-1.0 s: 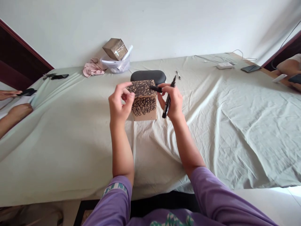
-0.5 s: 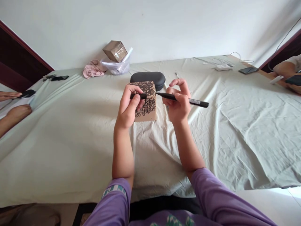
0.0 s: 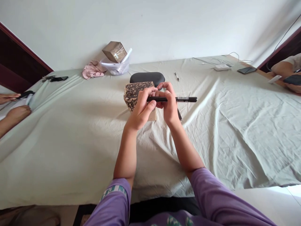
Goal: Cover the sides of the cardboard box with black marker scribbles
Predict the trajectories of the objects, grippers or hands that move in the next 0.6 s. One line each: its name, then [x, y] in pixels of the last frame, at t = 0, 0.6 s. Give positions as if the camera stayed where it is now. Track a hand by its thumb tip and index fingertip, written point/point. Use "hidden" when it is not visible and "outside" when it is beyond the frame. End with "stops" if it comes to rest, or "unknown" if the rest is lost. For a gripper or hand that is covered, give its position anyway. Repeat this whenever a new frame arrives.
black marker: [175, 99] [167, 98]
left hand: [156, 102]/[160, 91] [136, 108]/[124, 89]
right hand: [162, 88]/[158, 91] [160, 99]/[159, 97]

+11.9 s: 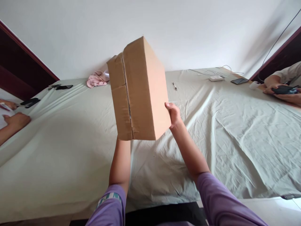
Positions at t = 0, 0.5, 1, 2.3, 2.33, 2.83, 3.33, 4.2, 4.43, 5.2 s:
cardboard box with black scribbles: [139, 93] [146, 99] [146, 101] [146, 112] [147, 112] [144, 114] [145, 112] [135, 114] [135, 113] [142, 115]
black marker: hidden hidden hidden [165, 116] [165, 116] [166, 120] [168, 123] [167, 125] [167, 125] [158, 110]
black marker cap: hidden hidden hidden hidden hidden [161, 116] [163, 119] [161, 121] [161, 122] [153, 108]

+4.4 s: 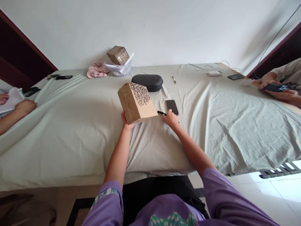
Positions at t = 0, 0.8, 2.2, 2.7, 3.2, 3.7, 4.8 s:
cardboard box with black scribbles: [137, 102] [143, 104] [147, 102] [147, 103] [148, 103] [141, 102] [147, 100]
black marker: [166, 116] [159, 99] [163, 111] [168, 109] [169, 107] [170, 105] [153, 119]
black marker cap: [160, 112] [154, 97] hidden hidden hidden [163, 110] hidden
left hand: [124, 110]/[134, 106] [131, 108]/[134, 103] [143, 115]/[136, 101] [144, 116]/[136, 101] [144, 117]/[137, 100] [139, 116]/[130, 101] [142, 115]/[141, 114]
right hand: [164, 116]/[167, 114] [150, 104]/[157, 97] [155, 106]/[154, 106] [160, 104]/[161, 105] [161, 102]/[160, 105] [163, 101]/[161, 102] [145, 115]/[143, 114]

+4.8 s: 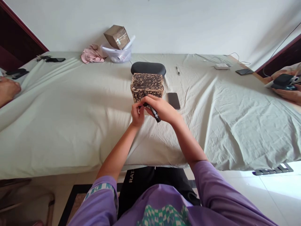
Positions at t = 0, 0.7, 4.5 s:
cardboard box with black scribbles: [147, 89] [147, 89] [141, 94]
black marker: [153, 112] [158, 102] hidden
black smartphone: [174, 101] [174, 101] [161, 89]
left hand: [142, 107]/[140, 105] [139, 100]/[142, 105] [143, 110]/[136, 92]
right hand: [145, 107]/[142, 106] [146, 101]/[147, 103] [167, 80]/[162, 89]

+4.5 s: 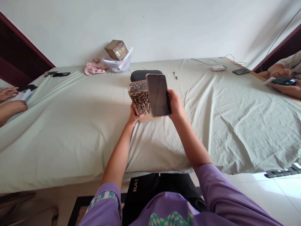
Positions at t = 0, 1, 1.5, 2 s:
cardboard box with black scribbles: [140, 100] [138, 95] [160, 84] [168, 86]
black smartphone: [159, 95] [177, 110] [177, 110] hidden
left hand: [143, 115]/[136, 99] [138, 111]/[133, 100] [137, 117]/[125, 87] unknown
right hand: [164, 86]/[160, 95] [166, 106]/[168, 96] [182, 111]/[207, 49] [194, 112]/[222, 46]

